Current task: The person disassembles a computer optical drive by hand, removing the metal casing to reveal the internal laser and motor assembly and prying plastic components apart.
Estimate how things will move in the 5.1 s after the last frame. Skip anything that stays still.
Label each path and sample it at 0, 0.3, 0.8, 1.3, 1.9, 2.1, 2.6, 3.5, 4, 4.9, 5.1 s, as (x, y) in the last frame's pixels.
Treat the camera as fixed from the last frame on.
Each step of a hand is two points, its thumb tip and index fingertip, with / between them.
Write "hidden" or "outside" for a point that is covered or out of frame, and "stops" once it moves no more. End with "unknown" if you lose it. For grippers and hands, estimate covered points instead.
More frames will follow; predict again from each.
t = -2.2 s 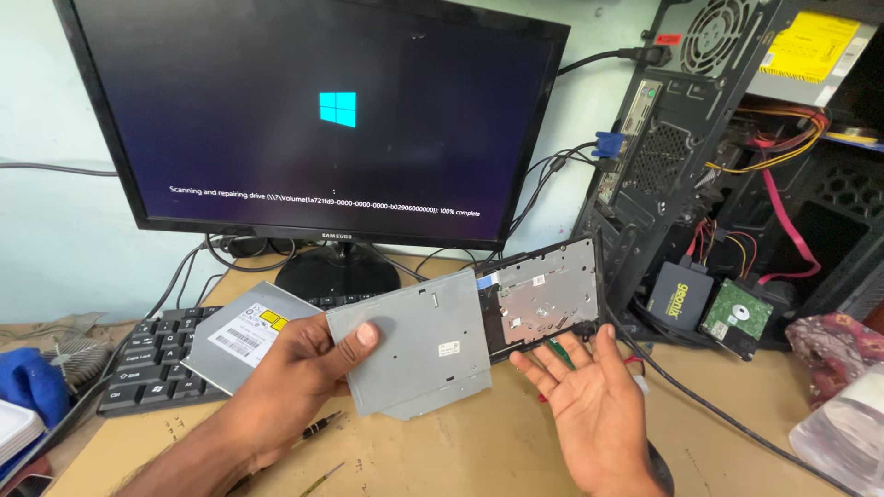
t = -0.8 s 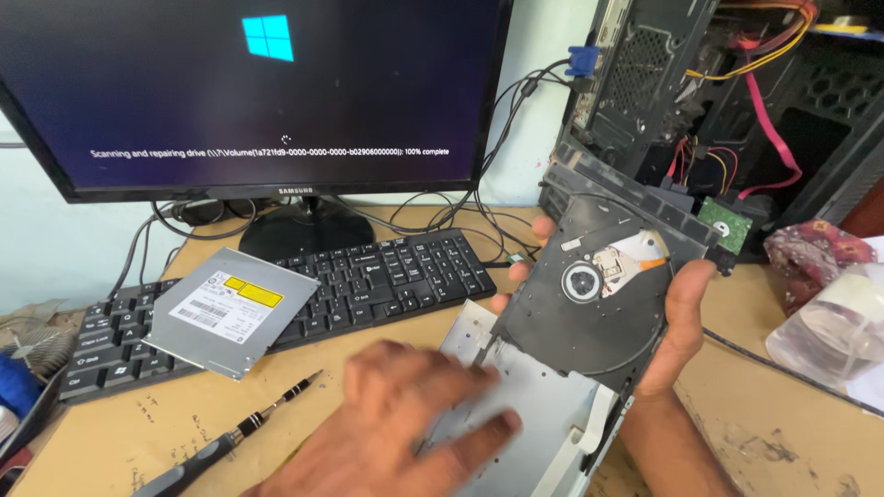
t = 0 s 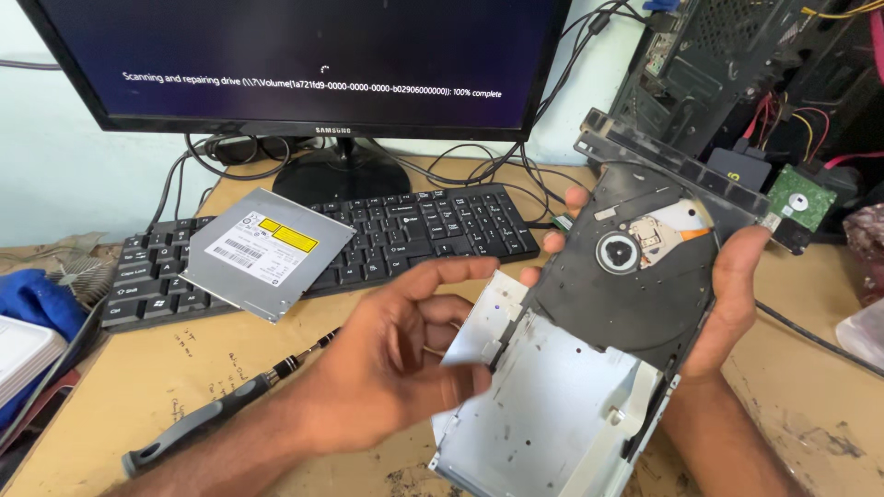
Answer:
slim optical drive with black tray and silver casing: (591, 340) (592, 339) (589, 337) (590, 337) (586, 338) stops
left hand: (479, 381)/(496, 275) (472, 387)/(500, 264) (480, 401)/(519, 289) (464, 408)/(515, 301) (485, 403)/(508, 309) (464, 400)/(503, 309) (481, 401)/(506, 330) (456, 376)/(450, 354) (441, 379)/(445, 344) (452, 380)/(456, 351) (488, 374)/(457, 355)
right hand: (782, 230)/(614, 174) (786, 222)/(608, 167) (775, 227)/(603, 175) (780, 219)/(594, 187) (782, 219)/(606, 179) (773, 221)/(602, 175) (772, 214)/(601, 175) (770, 213)/(587, 185) (774, 213)/(591, 180) (767, 217)/(579, 188) (769, 225)/(590, 181)

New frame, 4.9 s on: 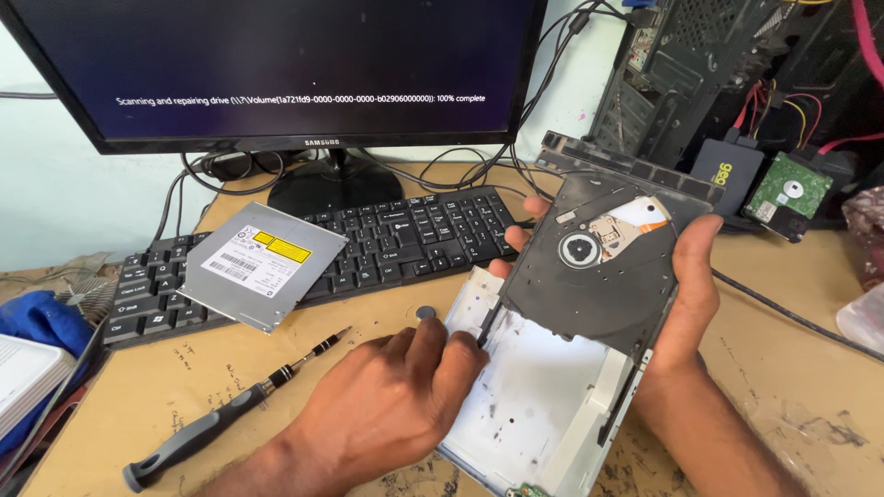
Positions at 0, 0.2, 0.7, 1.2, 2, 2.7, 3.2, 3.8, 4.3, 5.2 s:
slim optical drive with black tray and silver casing: (564, 329) (568, 329) (583, 330) (583, 331) (576, 326) (563, 337) (564, 333) (567, 349) (560, 354) (557, 360)
left hand: (445, 382)/(447, 353) (478, 375)/(447, 357) (474, 376)/(455, 346) (482, 377)/(459, 349) (472, 359)/(450, 320) (475, 379)/(468, 313) (457, 387)/(457, 317) (464, 418)/(494, 246) (463, 378)/(487, 261) (461, 416)/(511, 234)
right hand: (742, 205)/(562, 187) (747, 213)/(570, 179) (776, 214)/(599, 162) (785, 209)/(599, 162) (776, 208)/(598, 159) (746, 211)/(580, 169) (697, 205)/(604, 160) (689, 214)/(575, 186) (695, 213)/(582, 180) (681, 213)/(589, 178)

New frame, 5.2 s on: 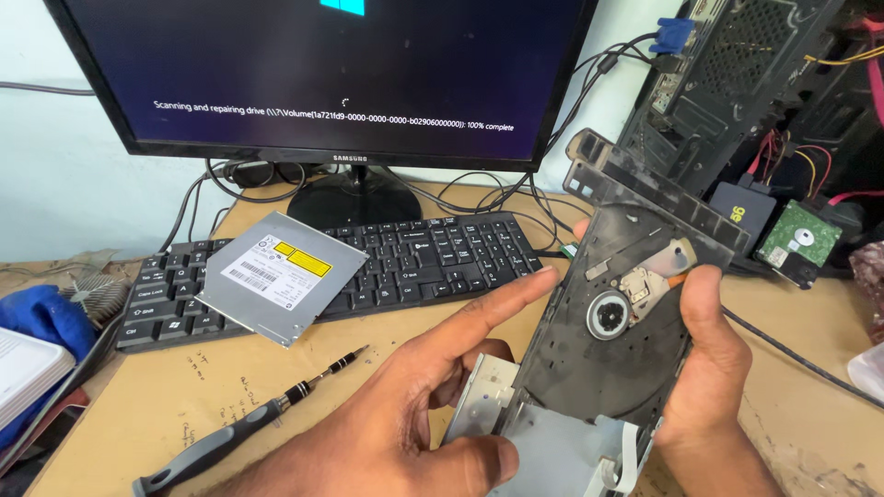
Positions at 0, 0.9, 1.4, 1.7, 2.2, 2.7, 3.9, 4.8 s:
slim optical drive with black tray and silver casing: (588, 409) (592, 370) (593, 373) (597, 372) (596, 362) (602, 369) (607, 383) (604, 373)
left hand: (500, 466)/(552, 279) (484, 425)/(543, 285) (499, 430)/(551, 285) (498, 432)/(552, 289) (487, 429)/(530, 307) (490, 445)/(540, 300) (483, 440)/(533, 307) (528, 405)/(540, 375)
right hand: (718, 271)/(618, 224) (751, 232)/(670, 184) (746, 239)/(658, 199) (753, 237)/(677, 190) (720, 222)/(662, 199) (736, 231)/(671, 203) (773, 234)/(692, 200) (791, 230)/(741, 145)

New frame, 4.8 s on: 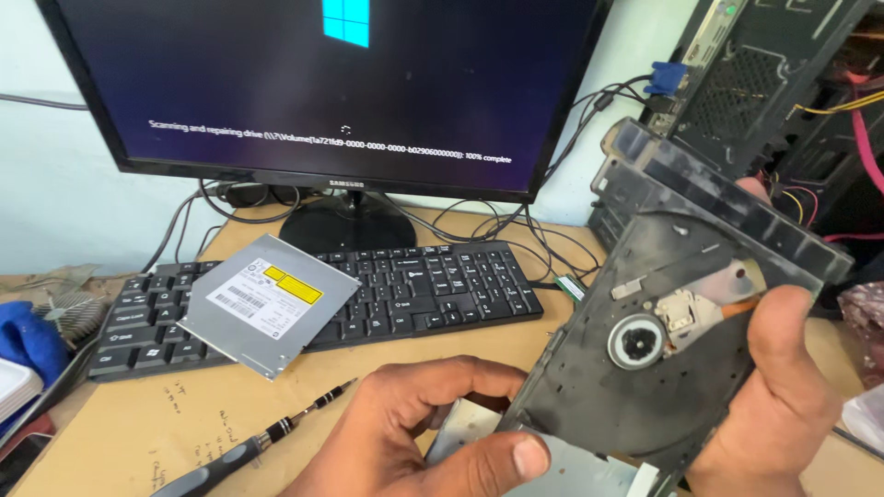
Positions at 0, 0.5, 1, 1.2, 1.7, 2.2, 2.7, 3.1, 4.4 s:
slim optical drive with black tray and silver casing: (608, 421) (557, 306) (515, 353) (527, 351) (527, 340) (552, 311) (591, 266) (593, 278) (566, 296)
left hand: (530, 454)/(541, 419) (456, 383)/(453, 349) (473, 406)/(471, 395) (496, 404)/(462, 417) (472, 394)/(471, 397) (419, 356)/(397, 292) (511, 433)/(489, 382) (487, 394)/(481, 382) (454, 387)/(469, 372)
right hand: (798, 283)/(742, 191) (581, 333)/(570, 263) (576, 388)/(575, 310) (603, 402)/(600, 326) (641, 417)/(638, 336) (660, 394)/(657, 312) (678, 373)/(679, 293) (680, 373)/(677, 291) (637, 390)/(624, 303)

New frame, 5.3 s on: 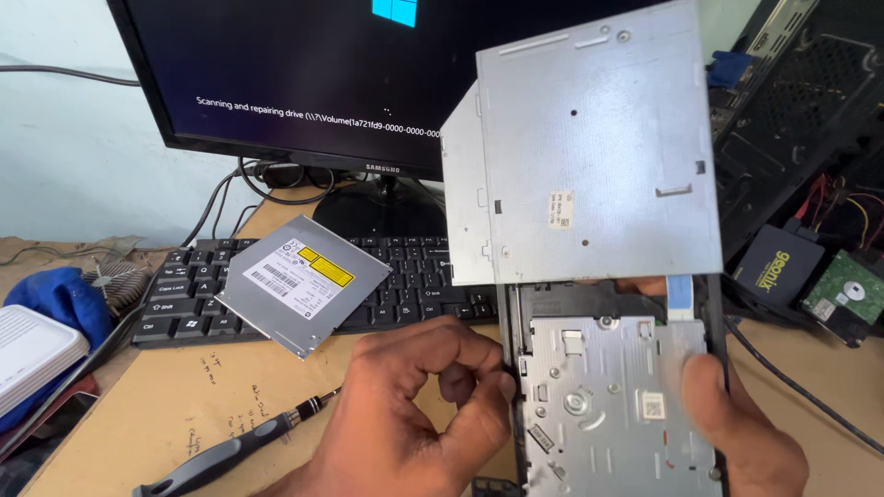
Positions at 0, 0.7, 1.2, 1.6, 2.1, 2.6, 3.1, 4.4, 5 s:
slim optical drive with black tray and silver casing: (602, 283) (609, 277) (600, 280) (605, 300) (604, 301) (598, 294) (599, 300) stops
left hand: (498, 393)/(501, 387) (502, 383)/(499, 375) (542, 443)/(517, 386) (537, 429)/(512, 391) (542, 420)/(508, 397) (531, 405)/(510, 385) (532, 409)/(512, 382) stops
right hand: (699, 374)/(674, 303) (707, 341)/(667, 287) (681, 344)/(648, 275) (685, 342)/(647, 284) (686, 334)/(645, 284) (684, 340)/(646, 292) (699, 342)/(698, 286) (729, 326)/(610, 293) (724, 337)/(631, 302)

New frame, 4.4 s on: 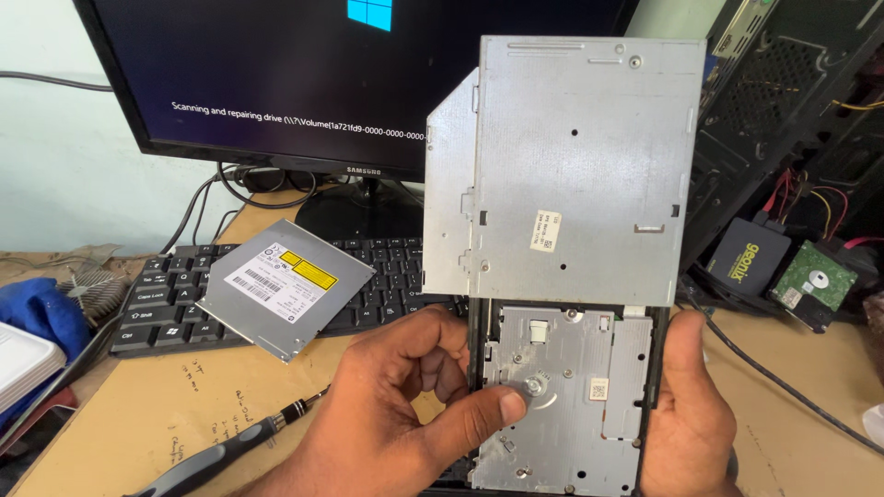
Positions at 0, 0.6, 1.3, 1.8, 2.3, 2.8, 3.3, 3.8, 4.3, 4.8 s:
slim optical drive with black tray and silver casing: (569, 297) (569, 297) (573, 346) (502, 291) (517, 274) (538, 310) (535, 317) (541, 335) stops
left hand: (512, 407)/(493, 384) (510, 408)/(487, 388) (459, 405)/(462, 387) (409, 330)/(418, 306) (424, 324)/(314, 130) (395, 289)/(408, 218) (392, 271)/(404, 214) (430, 314)/(456, 269) (441, 322)/(457, 270) (435, 317)/(463, 281)
right hand: (696, 316)/(584, 288) (693, 327)/(607, 297) (673, 287)/(588, 256) (689, 273)/(591, 273) (689, 294)/(599, 276) (693, 294)/(599, 271) unknown

